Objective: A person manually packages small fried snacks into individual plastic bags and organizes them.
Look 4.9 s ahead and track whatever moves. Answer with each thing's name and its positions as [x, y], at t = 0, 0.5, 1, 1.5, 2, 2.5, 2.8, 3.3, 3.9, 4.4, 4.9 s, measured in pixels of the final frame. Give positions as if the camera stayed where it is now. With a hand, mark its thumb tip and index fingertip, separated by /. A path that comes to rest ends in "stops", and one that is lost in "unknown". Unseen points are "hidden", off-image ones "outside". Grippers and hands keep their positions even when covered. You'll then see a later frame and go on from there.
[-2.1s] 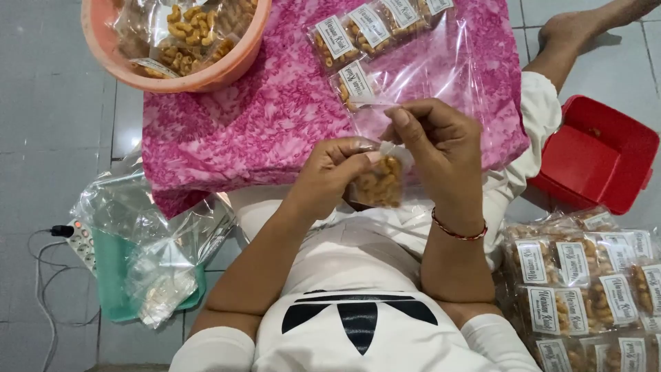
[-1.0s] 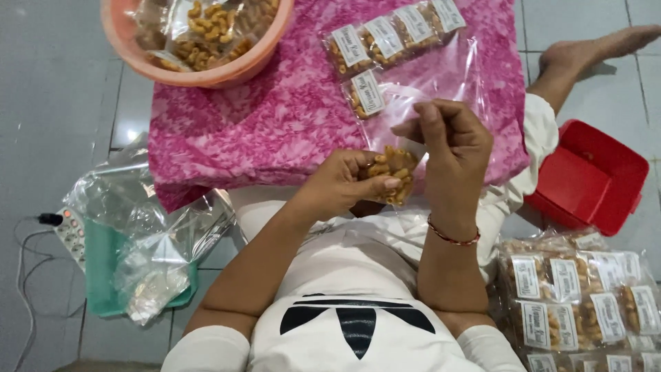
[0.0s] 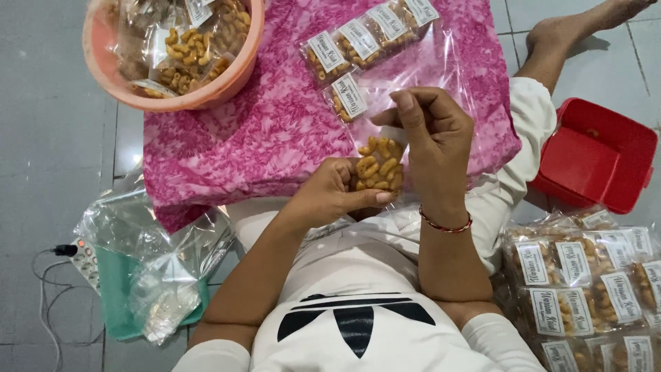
small labeled snack packet: [380, 163] [376, 167] [377, 175] [368, 183] [368, 179] [358, 175] [349, 170] [317, 170] [312, 173] [313, 174] [304, 171]
left hand: [386, 200]/[384, 187] [371, 154]/[379, 156] [382, 156]/[386, 146] [367, 167]/[376, 154] [365, 163]/[372, 157] [368, 163]/[370, 158] [364, 192]/[370, 162] [333, 186]/[319, 186] [319, 186]/[322, 159] [320, 192]/[324, 174] [319, 185]/[322, 160]
right hand: [403, 91]/[394, 98] [400, 98]/[388, 104] [409, 100]/[378, 105] [386, 118]/[377, 113] [375, 123]/[368, 117] [368, 131]/[371, 117] [377, 120]/[374, 116] [341, 166]/[329, 142] [344, 143]/[337, 107] [362, 154]/[351, 147] [334, 164]/[339, 158]

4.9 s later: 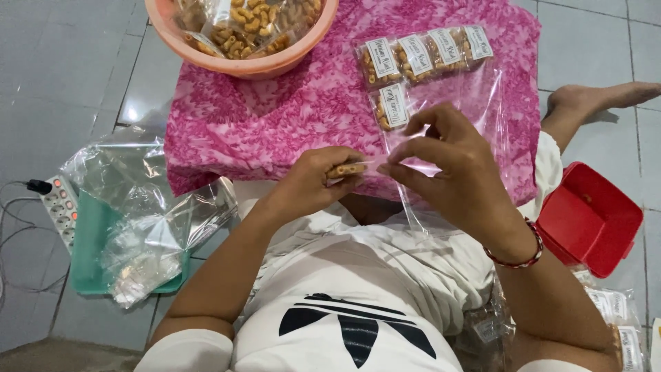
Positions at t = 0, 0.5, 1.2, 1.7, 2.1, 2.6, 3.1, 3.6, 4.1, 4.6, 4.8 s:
small labeled snack packet: [351, 169] [350, 165] [351, 210] [361, 228] [361, 229] [361, 229] [361, 231] [360, 231] [363, 206] [392, 173] [397, 177]
left hand: [356, 187]/[367, 163] [352, 181]/[366, 149] [348, 217]/[365, 196] [361, 241]/[373, 222] [364, 244]/[376, 223] [367, 242]/[375, 224] [359, 243]/[378, 225] [361, 247]/[383, 218] [367, 220]/[380, 208] [398, 206]/[405, 174] [399, 202]/[403, 182]
right hand: [388, 170]/[395, 166] [393, 200]/[378, 162] [389, 253]/[367, 213] [388, 276]/[379, 236] [383, 277]/[372, 236] [385, 275]/[375, 236] [379, 276]/[370, 238] [381, 271]/[370, 233] [402, 231]/[404, 194] [429, 128]/[418, 119] [427, 126]/[414, 121]

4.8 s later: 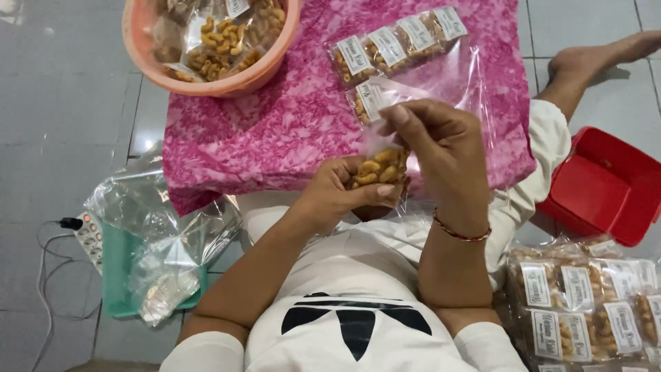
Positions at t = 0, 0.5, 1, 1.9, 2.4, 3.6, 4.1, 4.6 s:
small labeled snack packet: [379, 170] [387, 176] [390, 183] [382, 173] [370, 167] [364, 174] [367, 181] [367, 183]
left hand: [386, 195]/[390, 174] [389, 194]/[389, 171] [385, 190]/[391, 174] [372, 192]/[380, 180] [368, 185]/[368, 161] [361, 155]/[362, 155] [360, 160]/[365, 157] [370, 177]/[367, 157]
right hand: [397, 116]/[386, 112] [411, 120]/[399, 123] [406, 120]/[396, 122] [392, 134]/[386, 114] [381, 157]/[383, 116] [381, 146]/[373, 138] [367, 154]/[369, 131] [384, 142]/[376, 131]

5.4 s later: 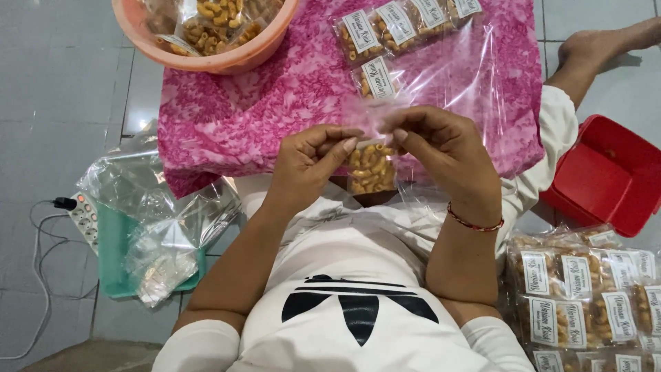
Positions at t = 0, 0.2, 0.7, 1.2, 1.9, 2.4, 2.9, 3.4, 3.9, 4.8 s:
small labeled snack packet: [371, 165] [372, 173] [365, 161] [371, 124] [378, 143] [449, 145] [570, 193] [509, 229] [445, 123] [413, 61]
left hand: [349, 144]/[357, 131] [348, 148]/[354, 131] [350, 154]/[343, 126] [363, 144]/[357, 115] [373, 147]/[373, 158] [442, 158]/[440, 168] [452, 199]/[454, 205] [440, 181]/[467, 146] [458, 182]/[484, 143] [462, 186]/[496, 149]
right hand: [396, 133]/[388, 123] [403, 140]/[395, 132] [405, 130]/[398, 86] [367, 127]/[372, 113] [397, 121]/[393, 94] [473, 177]/[502, 100] [597, 206]/[624, 194] [535, 235]/[531, 228] [463, 155]/[465, 132] [418, 73]/[427, 55]

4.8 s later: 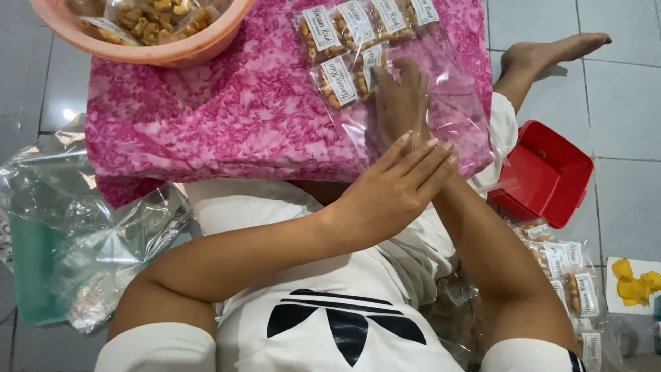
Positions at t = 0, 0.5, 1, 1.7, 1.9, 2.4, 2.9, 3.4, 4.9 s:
small labeled snack packet: [372, 68] [373, 59] [374, 62] [377, 73] [376, 72] [371, 76] [368, 72] [371, 77] [380, 80]
small labeled snack packet: [160, 4] [160, 4] [160, 4] [160, 4] [160, 4] [160, 4] [160, 4] [160, 4] [249, 3]
large clear plastic bag: [398, 88] [401, 90] [398, 94] [397, 100] [396, 100] [395, 99] [395, 98] [392, 97] [407, 107]
left hand: [420, 190]/[451, 156] [393, 108]/[410, 94] [354, 86]/[358, 50] [359, 87]/[364, 52] [358, 86]/[363, 52] [355, 87]/[362, 52] [360, 93]/[368, 66] [363, 94]/[372, 68] outside
right hand: [376, 81]/[385, 63] [362, 108]/[377, 66] [356, 105]/[364, 68] [371, 92]/[399, 52] [372, 89]/[393, 50] [380, 79]/[369, 84] [356, 116]/[379, 76] [372, 152]/[385, 105] [417, 222]/[413, 192]

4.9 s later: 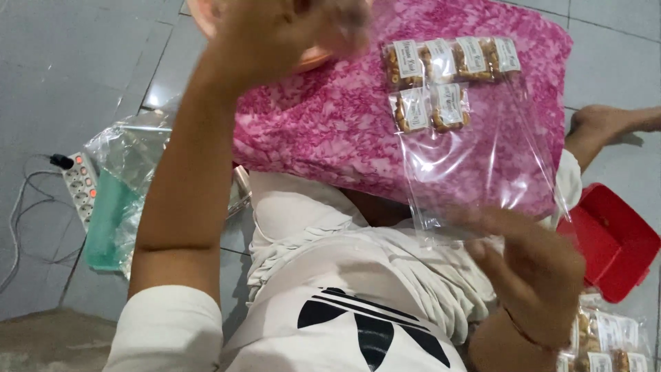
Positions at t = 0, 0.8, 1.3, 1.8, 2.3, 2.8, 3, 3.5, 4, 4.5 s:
small labeled snack packet: [346, 26] [409, 196] [402, 206] [397, 210] [399, 211] [403, 213] [403, 214] [400, 186] [402, 150] [403, 165]
left hand: [349, 2]/[358, 4] [418, 200]/[425, 192] [427, 204]/[426, 175] [422, 197]/[422, 183] [408, 181]/[416, 177] [410, 181]/[427, 166] [396, 183]/[420, 183] [414, 189]/[408, 130] [419, 173]/[421, 154] [423, 162]/[408, 198]
right hand: [470, 249]/[472, 219] [450, 188]/[460, 160] [447, 183]/[442, 173] [439, 183]/[434, 176] [446, 188]/[439, 179] [449, 194]/[443, 184] [446, 199]/[442, 190] [428, 197]/[430, 180] [403, 185]/[409, 171] [433, 184]/[436, 157]

